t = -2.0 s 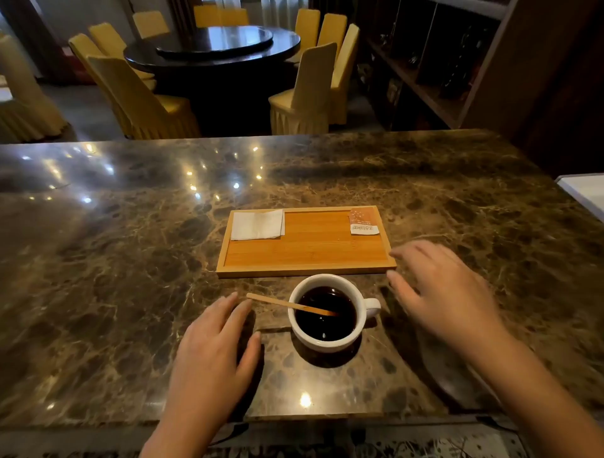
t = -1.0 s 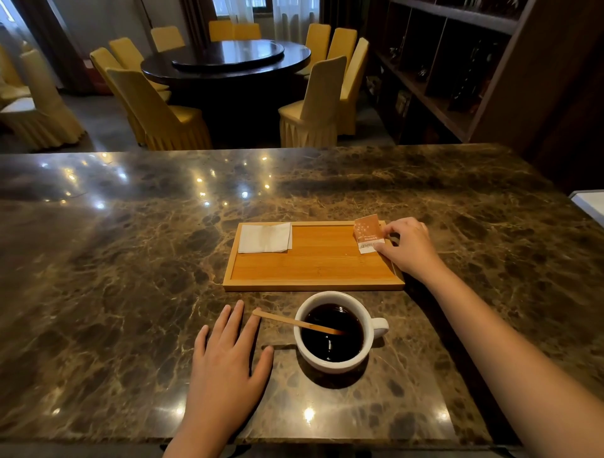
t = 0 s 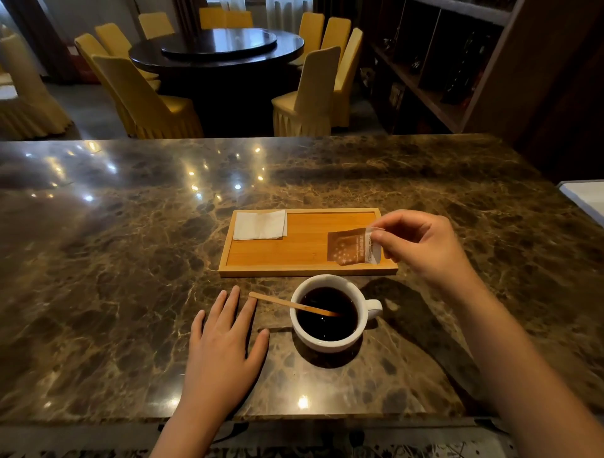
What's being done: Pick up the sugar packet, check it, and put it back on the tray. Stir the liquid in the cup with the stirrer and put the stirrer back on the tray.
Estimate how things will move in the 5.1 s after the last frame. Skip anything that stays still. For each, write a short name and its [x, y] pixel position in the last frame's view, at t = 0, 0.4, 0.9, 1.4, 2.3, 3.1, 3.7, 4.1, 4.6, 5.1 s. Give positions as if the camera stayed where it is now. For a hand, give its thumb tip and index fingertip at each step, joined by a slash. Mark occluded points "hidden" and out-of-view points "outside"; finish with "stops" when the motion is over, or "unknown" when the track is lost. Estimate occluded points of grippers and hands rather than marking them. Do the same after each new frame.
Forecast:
orange and white sugar packet: [353, 246] [341, 267] [363, 236] [382, 207] [367, 226] stops
wooden stirrer: [293, 305] [293, 305] [293, 305] [293, 305] [293, 305] [293, 305] [355, 278] [374, 310] [372, 305] [352, 312]
right hand: [371, 233]/[364, 230] [356, 252]/[349, 249] [376, 243]/[378, 240] [391, 222]/[393, 218] [368, 248]/[365, 243] [256, 302]/[249, 282] [357, 263]/[348, 256] [383, 307]/[375, 302] [389, 307]/[369, 303] [375, 304]/[359, 299]

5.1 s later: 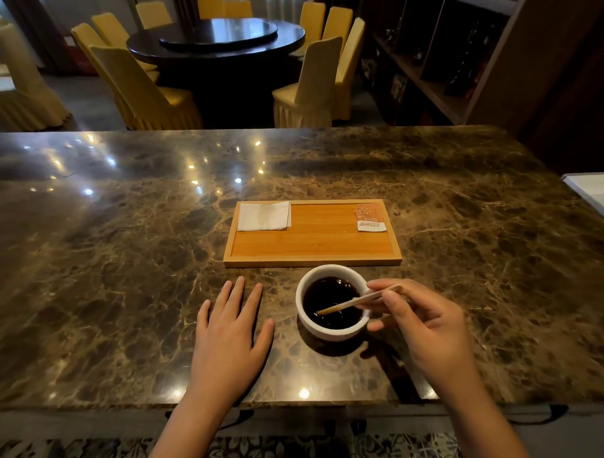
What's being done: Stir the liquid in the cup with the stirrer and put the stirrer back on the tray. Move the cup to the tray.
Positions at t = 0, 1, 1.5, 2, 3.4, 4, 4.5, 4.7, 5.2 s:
wooden stirrer: [358, 300] [357, 302] [368, 306] [367, 308] [339, 192] [260, 230] [258, 243] stops
right hand: [382, 292]/[366, 286] [375, 309]/[355, 297] [401, 293]/[379, 294] [380, 306]/[361, 304] [356, 174]/[341, 167] [264, 246]/[255, 239] [263, 262]/[264, 253] [289, 241]/[285, 231] [382, 297]/[365, 283]

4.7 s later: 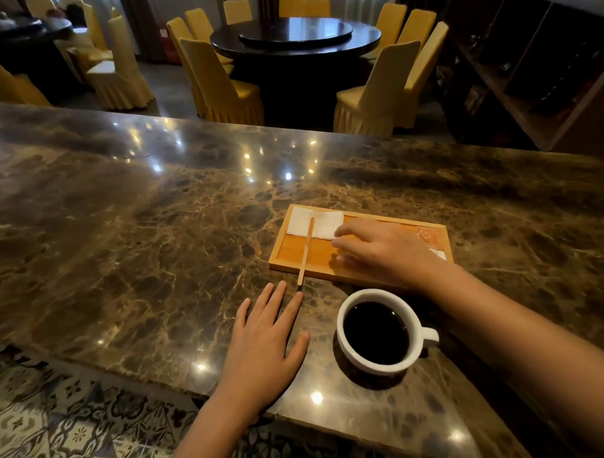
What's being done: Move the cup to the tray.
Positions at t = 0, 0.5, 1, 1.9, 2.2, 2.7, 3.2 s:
white coffee cup: [378, 330] [378, 330] [378, 334] [391, 237] [384, 233] stops
right hand: [341, 258]/[338, 245] [437, 343]/[418, 321] [420, 336]/[415, 351] [432, 236]/[418, 248] [421, 230]/[415, 244] [423, 227]/[413, 241] [427, 222]/[427, 220]

